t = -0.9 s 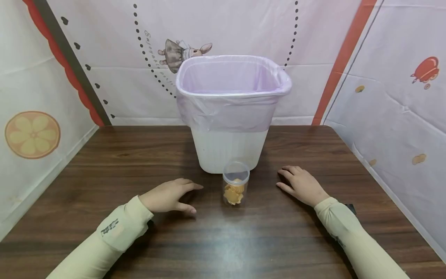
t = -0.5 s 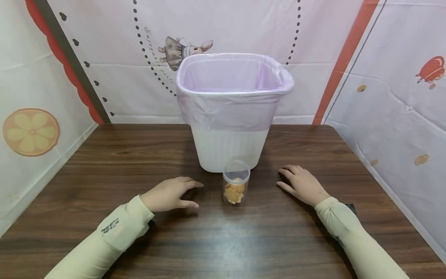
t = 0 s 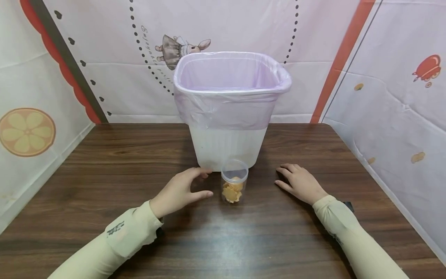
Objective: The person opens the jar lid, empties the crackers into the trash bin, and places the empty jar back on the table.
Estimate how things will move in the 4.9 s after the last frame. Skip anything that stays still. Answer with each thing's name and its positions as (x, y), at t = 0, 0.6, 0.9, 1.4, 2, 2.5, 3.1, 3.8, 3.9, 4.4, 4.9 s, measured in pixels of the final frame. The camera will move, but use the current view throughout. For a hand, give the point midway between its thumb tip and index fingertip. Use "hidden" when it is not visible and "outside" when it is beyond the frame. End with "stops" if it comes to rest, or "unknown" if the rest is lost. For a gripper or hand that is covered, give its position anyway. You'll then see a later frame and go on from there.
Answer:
left hand: (209, 184) (225, 176) (226, 180) (229, 183) stops
right hand: (274, 176) (274, 176) (274, 176) (274, 176) (274, 176) (276, 172) (272, 163) (249, 160) (245, 162) (227, 171) (226, 171)

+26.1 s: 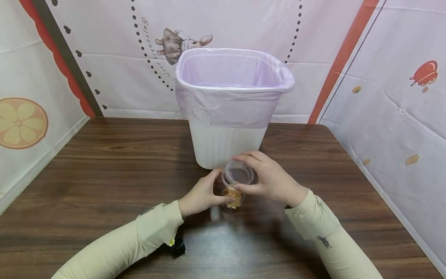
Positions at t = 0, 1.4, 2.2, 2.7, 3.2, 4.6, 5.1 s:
round translucent jar lid: (239, 172) (273, 166) (280, 169) (283, 169) stops
right hand: (231, 173) (264, 167) (273, 169) (275, 171) (277, 171) (277, 158) (277, 149)

